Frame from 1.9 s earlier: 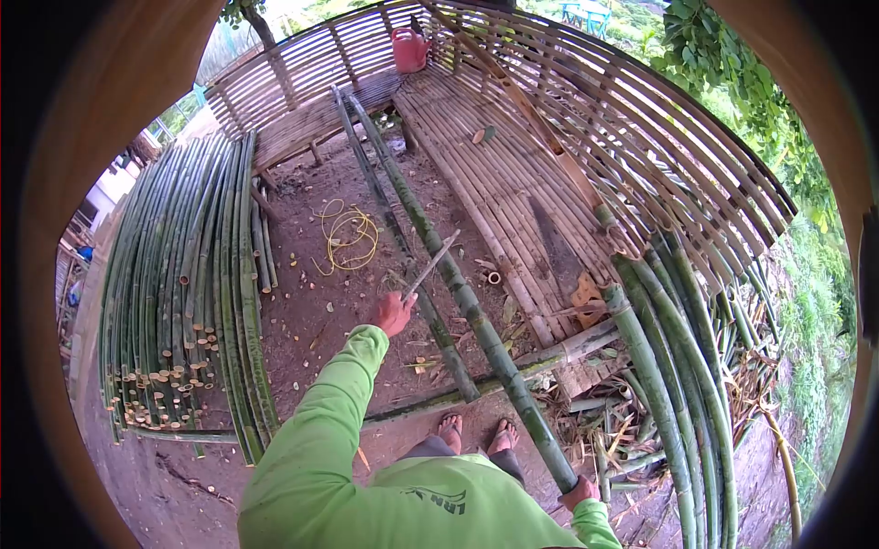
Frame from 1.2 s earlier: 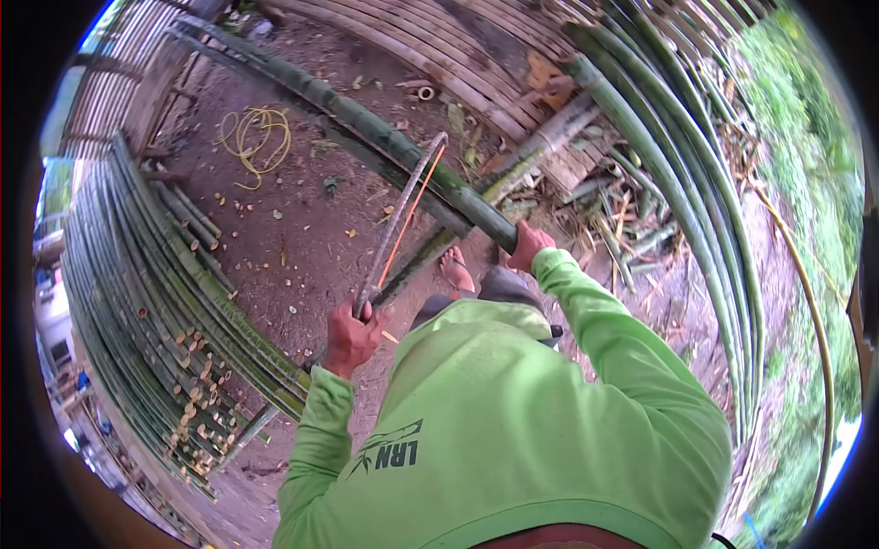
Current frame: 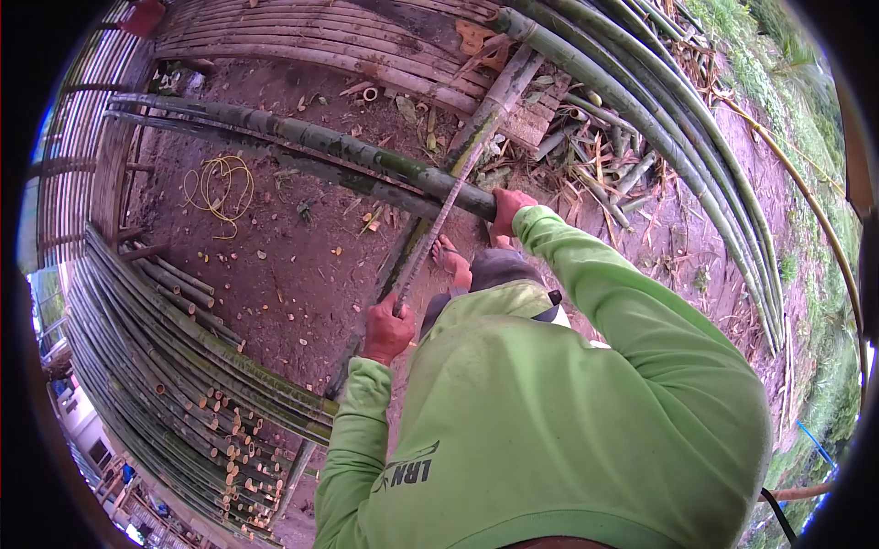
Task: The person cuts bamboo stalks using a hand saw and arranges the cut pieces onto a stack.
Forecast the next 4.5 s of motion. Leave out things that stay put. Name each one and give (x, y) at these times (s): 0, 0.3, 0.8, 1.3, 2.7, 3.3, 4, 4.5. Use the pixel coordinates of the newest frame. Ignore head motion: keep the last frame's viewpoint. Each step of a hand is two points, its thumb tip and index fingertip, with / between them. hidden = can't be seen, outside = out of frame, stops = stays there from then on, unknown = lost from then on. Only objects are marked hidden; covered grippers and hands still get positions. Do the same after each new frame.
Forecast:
bow saw with orange blade: (438, 224) (449, 212) (459, 217) (476, 248) (494, 262) (520, 221) (519, 214) (518, 261)
mottled green bamboo pole: (323, 140) (322, 139) (337, 153) (346, 156) (378, 147) (356, 133) (339, 136) (340, 140)
slender green bamboo section: hidden hidden (675, 329) (683, 334) (681, 338) (659, 343) hidden hidden
left hand: (407, 307)/(401, 308) (419, 295)/(414, 292) (425, 301)/(417, 306) (447, 330)/(439, 334) (466, 345)/(460, 349) (494, 281)/(487, 283) (501, 269)/(496, 267) (504, 338)/(499, 334)
right hand: (498, 227)/(500, 205) (497, 228)/(501, 205) (517, 240)/(516, 226) (524, 247)/(524, 235) (538, 257)/(533, 249) (500, 249)/(503, 237) (496, 246)/(498, 234) (495, 243)/(500, 232)

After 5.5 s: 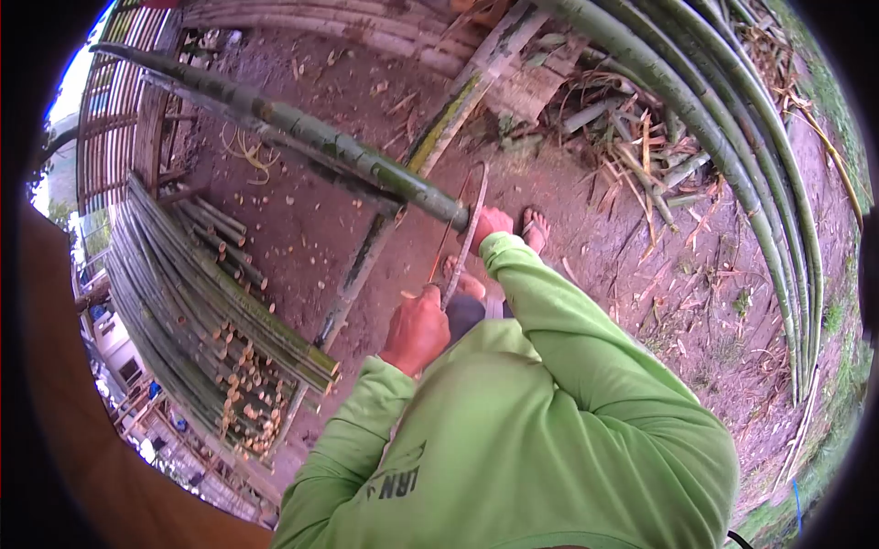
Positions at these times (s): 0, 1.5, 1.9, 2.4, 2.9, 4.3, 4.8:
bow saw with orange blade: (466, 233) (461, 204) (472, 201) (469, 233) (476, 217) (316, 306) (305, 289)
mottled green bamboo pole: (305, 129) (318, 139) (326, 127) (357, 76) (330, 113) (279, 88) (279, 88)
slender green bamboo section: hidden hidden hidden hidden hidden (451, 253) (357, 151)
left hand: (439, 292)/(436, 285) (432, 278)/(429, 275) (440, 262)/(440, 257) (434, 311)/(432, 304) (445, 281)/(446, 277) (337, 375)/(334, 383) (323, 346)/(319, 353)
right hand: (466, 228)/(477, 216) (465, 228)/(479, 217) (475, 218)/(492, 206) (500, 169)/(526, 161) (488, 218)/(499, 200) (331, 191)/(339, 155) (531, 284)/(548, 230)

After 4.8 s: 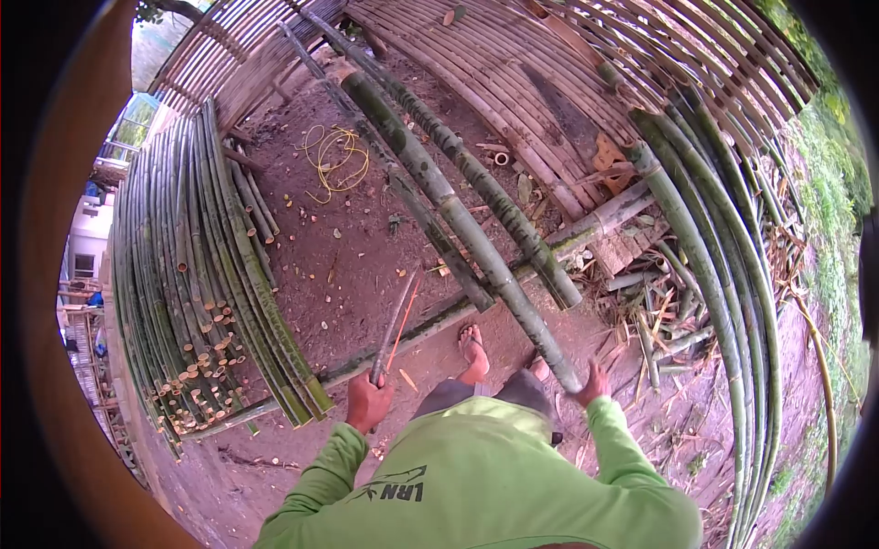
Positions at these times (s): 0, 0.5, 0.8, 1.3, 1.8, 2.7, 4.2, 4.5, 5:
bow saw with orange blade: (396, 325) (407, 339) (377, 333) (351, 359) (356, 343) (393, 372) (371, 367) (360, 369) (349, 357)
slender green bamboo section: (470, 233) (451, 205) (416, 159) (363, 140) (375, 157) (450, 214) (367, 185) (390, 208) (349, 162)
left hand: (386, 384)/(378, 388) (390, 397)/(380, 398) (368, 400)/(361, 404) (355, 417)/(352, 422) (348, 395)/(346, 398) (385, 439)/(378, 445) (369, 430)/(364, 435) (360, 428)/(354, 433) (353, 418)/(345, 424)
right hand: (565, 397)/(592, 359) (553, 381)/(563, 367) (499, 330)/(504, 297) (376, 146)/(383, 101) (547, 419)/(583, 379) (527, 369)/(545, 354) (430, 317)/(454, 302) (441, 318)/(451, 298) (474, 282)/(482, 265)

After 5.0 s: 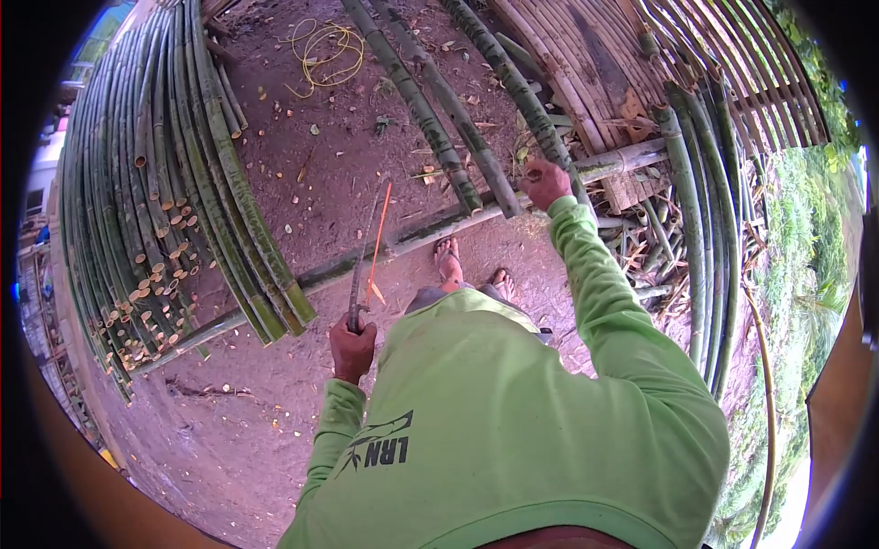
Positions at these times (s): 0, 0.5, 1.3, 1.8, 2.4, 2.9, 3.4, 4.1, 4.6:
bow saw with orange blade: (371, 250) (389, 161) (446, 133) (570, 122) (554, 129) (473, 114) (512, 105) (340, 233) (271, 350)
mottled green bamboo pole: (519, 91) (519, 91) (493, 8) (580, 17) (560, 25) (491, 50) (417, 46) (256, 124) (174, 232)
left hand: (370, 325)/(361, 334) (370, 269)/(355, 278) (419, 227)/(398, 235) (550, 161)/(535, 164) (544, 156)/(527, 164) (467, 195)/(453, 201) (501, 211)/(477, 223) (388, 356)/(381, 378) (334, 413)/(331, 428)
right hand: (519, 183)/(527, 169) (540, 225)/(552, 206) (594, 219)/(605, 203) (669, 193)/(679, 173) (651, 232)/(655, 205) (592, 290)/(606, 271) (606, 262)/(613, 244) (376, 274)/(385, 246) (460, 210)/(465, 164)

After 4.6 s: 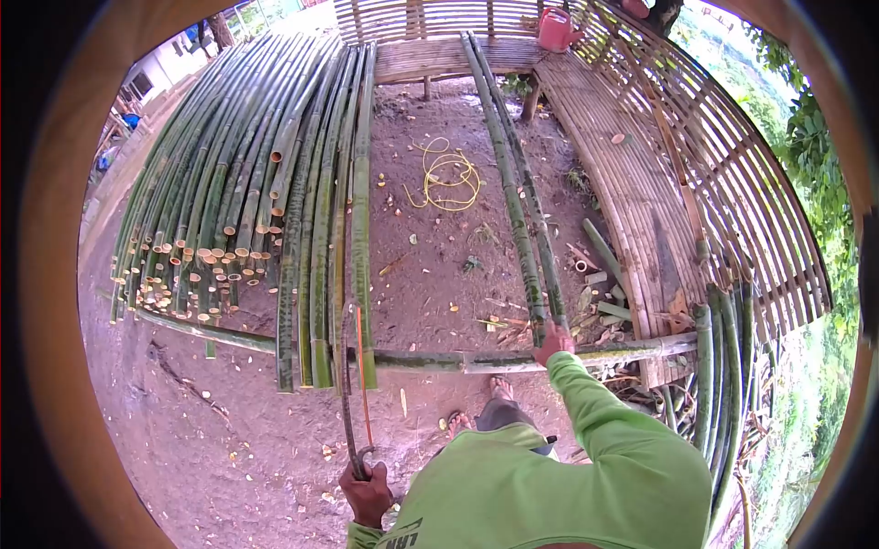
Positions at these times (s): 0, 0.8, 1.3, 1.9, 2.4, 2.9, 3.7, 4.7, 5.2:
bow saw with orange blade: (353, 384) (421, 356) (433, 344) (380, 362) (322, 389) (465, 356) (562, 340) (549, 324) (537, 310)
slender green bamboo section: (511, 199) (518, 232) (495, 217) (439, 206) (362, 217) stops
long thick green bamboo stalk: (705, 384) (705, 384) (705, 384) (705, 384) (705, 384) (705, 384) (736, 425) (645, 367) (642, 215)
left hand: (381, 464)/(371, 475) (416, 427)/(402, 436) (425, 422)/(411, 430) (389, 442)/(377, 454) (352, 477)/(346, 462) (435, 423)/(426, 428) (547, 381)/(545, 380) (536, 367)/(528, 370) (521, 364)/(514, 367)
right hand: (536, 352)/(552, 318) (539, 422)/(558, 395) (549, 418)/(562, 396) (520, 373)/(530, 348) (412, 398)/(404, 380) (612, 459)/(623, 454) (707, 410)/(723, 393) (627, 396)/(639, 376) (633, 151)/(648, 133)

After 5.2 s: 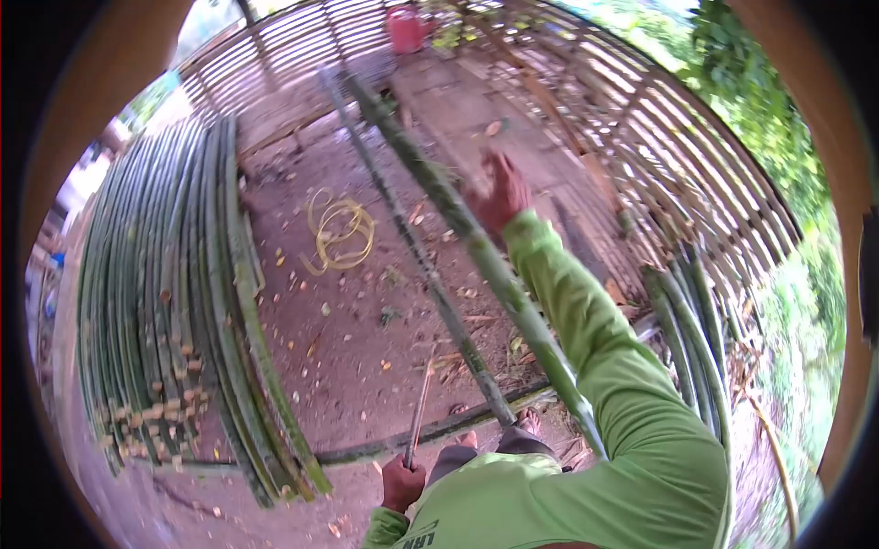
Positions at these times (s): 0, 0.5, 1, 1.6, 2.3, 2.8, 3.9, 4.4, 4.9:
bow saw with orange blade: (420, 405) (450, 403) (486, 429) (499, 439) (493, 445) (466, 456) (521, 426) (518, 425) (552, 439)
long thick green bamboo stalk: (501, 274) (558, 315) (604, 338) (554, 352) (552, 374) (522, 383) (535, 392) (543, 388) (549, 418)
left hand: (419, 466)/(412, 470) (436, 453)/(429, 453) (482, 473)/(475, 474) (505, 488)/(492, 488) (499, 492)/(488, 491) (458, 510)/(447, 511) (459, 470)/(453, 470) (463, 463)/(459, 464) (502, 472)/(504, 469)
right hand: (468, 190)/(485, 154) (604, 490)/(623, 468) (588, 428)/(595, 413) (596, 502)/(602, 487) (588, 495)/(597, 477) (553, 459)/(569, 441) (548, 451)/(558, 439) (551, 449)/(560, 437) (540, 469)/(554, 452)

